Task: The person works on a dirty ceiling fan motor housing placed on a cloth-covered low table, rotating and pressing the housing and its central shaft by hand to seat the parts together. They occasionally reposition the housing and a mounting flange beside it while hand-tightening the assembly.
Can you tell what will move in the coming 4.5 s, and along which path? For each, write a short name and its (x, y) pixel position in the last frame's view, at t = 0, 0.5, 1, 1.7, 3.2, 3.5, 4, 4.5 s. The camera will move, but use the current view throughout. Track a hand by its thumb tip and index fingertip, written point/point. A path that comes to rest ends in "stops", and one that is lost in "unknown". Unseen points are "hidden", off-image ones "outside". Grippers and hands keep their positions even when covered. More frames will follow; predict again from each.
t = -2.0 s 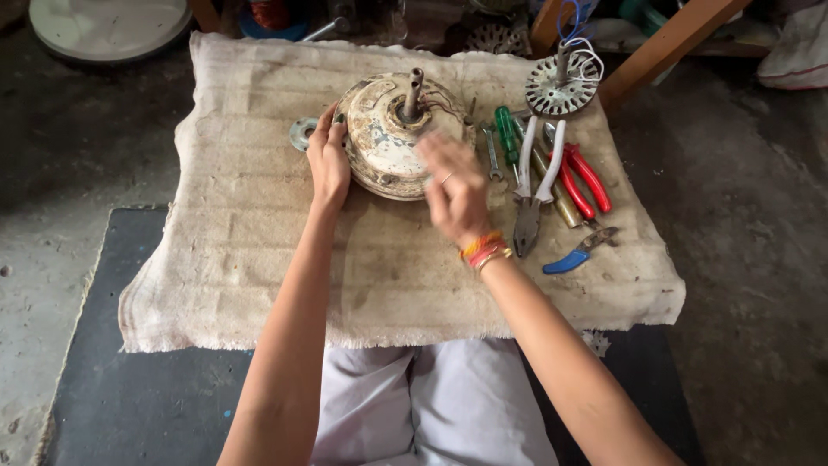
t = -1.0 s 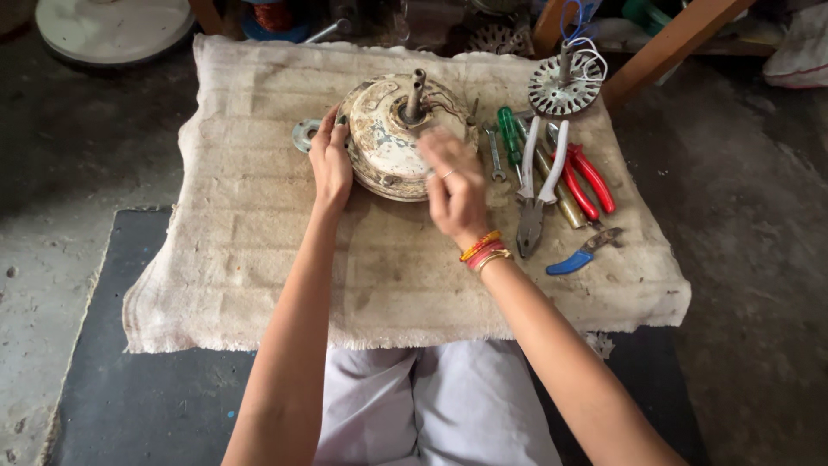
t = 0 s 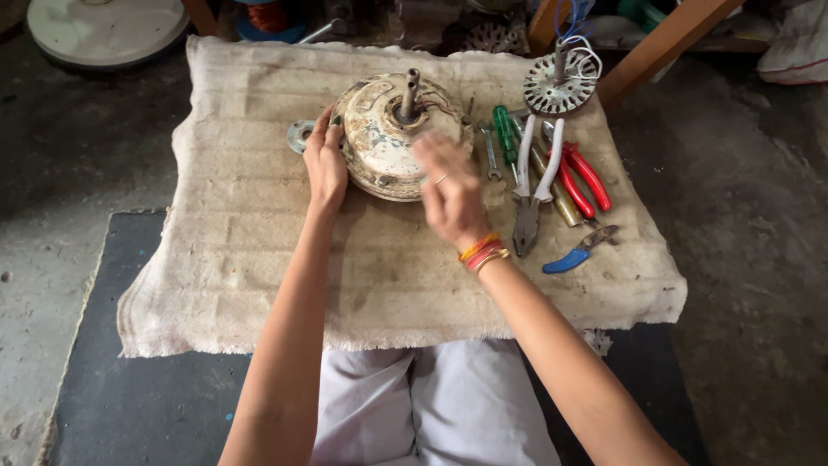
gray-brown sandpaper piece: (446, 125) (394, 151) (422, 136) (413, 144) (446, 125) (448, 120) (436, 129) (406, 143)
left hand: (335, 126)/(340, 104) (368, 162)/(326, 149) (343, 139)/(327, 120) (334, 121)/(339, 97) stops
right hand: (435, 171)/(421, 141) (417, 185)/(400, 156) (430, 170)/(416, 138) (421, 179)/(407, 151) (435, 166)/(427, 135) (444, 159)/(436, 130) (432, 167)/(422, 137) (423, 177)/(409, 148)

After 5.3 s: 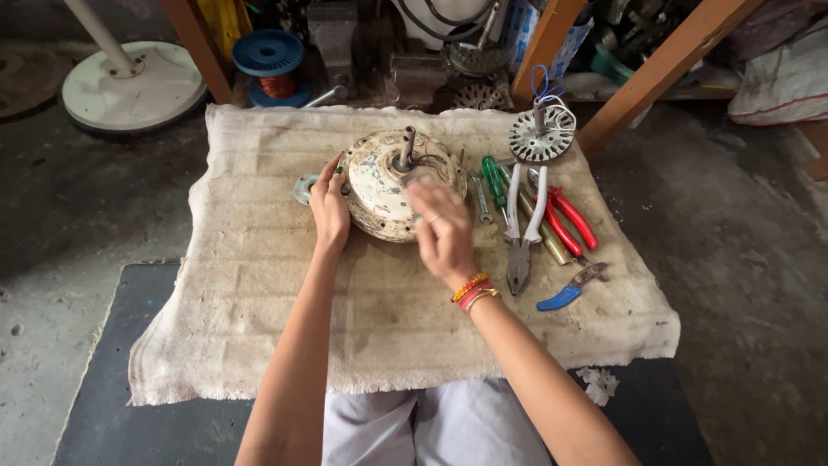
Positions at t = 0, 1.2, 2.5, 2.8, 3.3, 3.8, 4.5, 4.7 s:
gray-brown sandpaper piece: (419, 177) (445, 171) (452, 163) (445, 167) (438, 156) (458, 194) (425, 190) (417, 190)
left hand: (338, 174)/(341, 153) (370, 194)/(330, 190) (340, 179)/(336, 158) stops
right hand: (424, 210)/(411, 187) (434, 210)/(422, 181) (450, 199)/(439, 171) (441, 198)/(423, 178) (441, 184)/(431, 163) (462, 212)/(467, 180) (431, 206)/(428, 187) (419, 228)/(416, 196)

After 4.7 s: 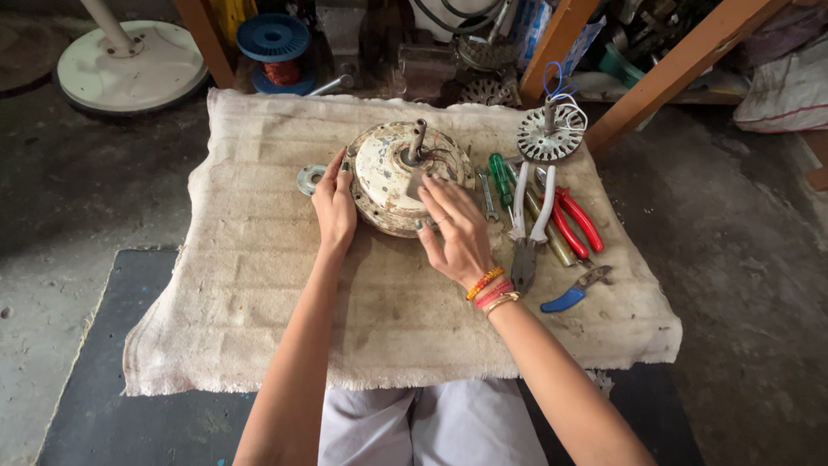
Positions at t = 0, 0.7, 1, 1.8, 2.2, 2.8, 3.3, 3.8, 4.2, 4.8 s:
gray-brown sandpaper piece: (420, 185) (449, 157) (439, 183) (444, 182) (464, 186) (464, 179) (470, 181) (460, 186) (455, 187) (475, 183)
right hand: (421, 224)/(419, 191) (444, 185)/(437, 170) (435, 193)/(430, 177) (430, 206)/(426, 180) (427, 205)/(423, 179) (417, 197)/(451, 147) (424, 197)/(433, 164) (437, 214)/(424, 195) (440, 215)/(423, 203) (448, 203)/(437, 182)

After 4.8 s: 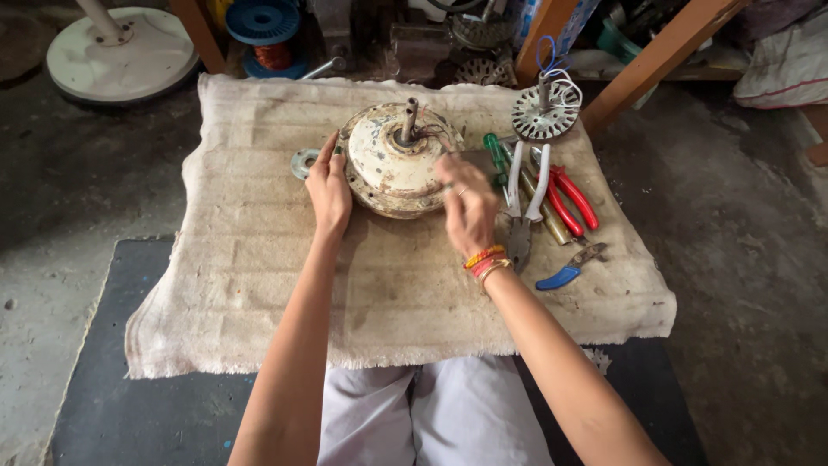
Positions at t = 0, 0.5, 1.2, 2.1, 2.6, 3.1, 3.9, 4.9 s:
gray-brown sandpaper piece: (471, 164) (465, 173) (491, 180) (495, 196) (500, 203) (509, 201) (492, 143) (502, 181)
left hand: (336, 155)/(333, 134) (337, 161)/(329, 139) (335, 165)/(329, 142) (336, 158)/(329, 135) (336, 158)/(331, 135) (336, 162)/(331, 139) (351, 175)/(329, 154) (343, 152)/(336, 127)
right hand: (445, 186)/(433, 164) (451, 188)/(440, 167) (465, 195)/(457, 185) (466, 206)/(454, 182) (469, 213)/(456, 177) (465, 213)/(455, 180) (463, 159)/(457, 134) (459, 191)/(460, 160)

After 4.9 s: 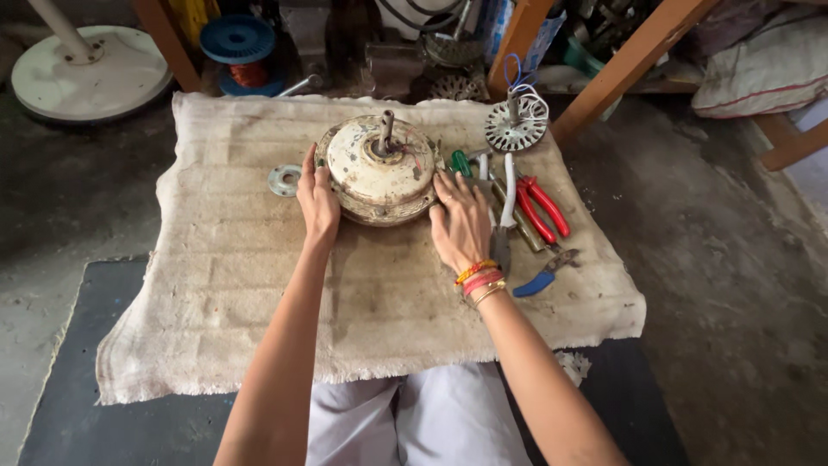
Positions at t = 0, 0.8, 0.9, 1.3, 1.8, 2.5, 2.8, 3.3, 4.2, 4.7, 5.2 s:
gray-brown sandpaper piece: (479, 192) (477, 181) (477, 169) (477, 179) (478, 187) (480, 183) (481, 182) (481, 174) (481, 194) (480, 189) (481, 181)
right hand: (437, 203)/(438, 172) (418, 184)/(443, 160) (419, 169)/(441, 148) (416, 182)/(443, 159) (414, 189)/(442, 162) (418, 187)/(442, 163) (419, 181)/(441, 160) (427, 176)/(442, 154) (427, 200)/(441, 178) (433, 196)/(440, 176) (436, 188)/(440, 171)

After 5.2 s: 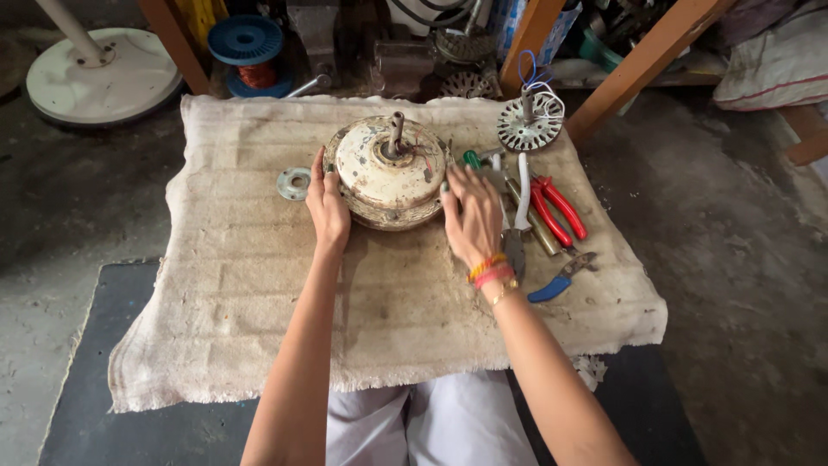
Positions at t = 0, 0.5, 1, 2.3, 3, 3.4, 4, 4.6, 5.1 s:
gray-brown sandpaper piece: (493, 180) (493, 198) (493, 193) (494, 176) (492, 180) (495, 197) (492, 174) (485, 194) (476, 175)
right hand: (447, 187)/(451, 170) (443, 209)/(451, 187) (447, 206)/(451, 184) (445, 184)/(451, 164) (446, 190)/(453, 168) (447, 206)/(453, 185) (445, 176)/(451, 163) (446, 211)/(436, 198) (454, 200)/(446, 193)

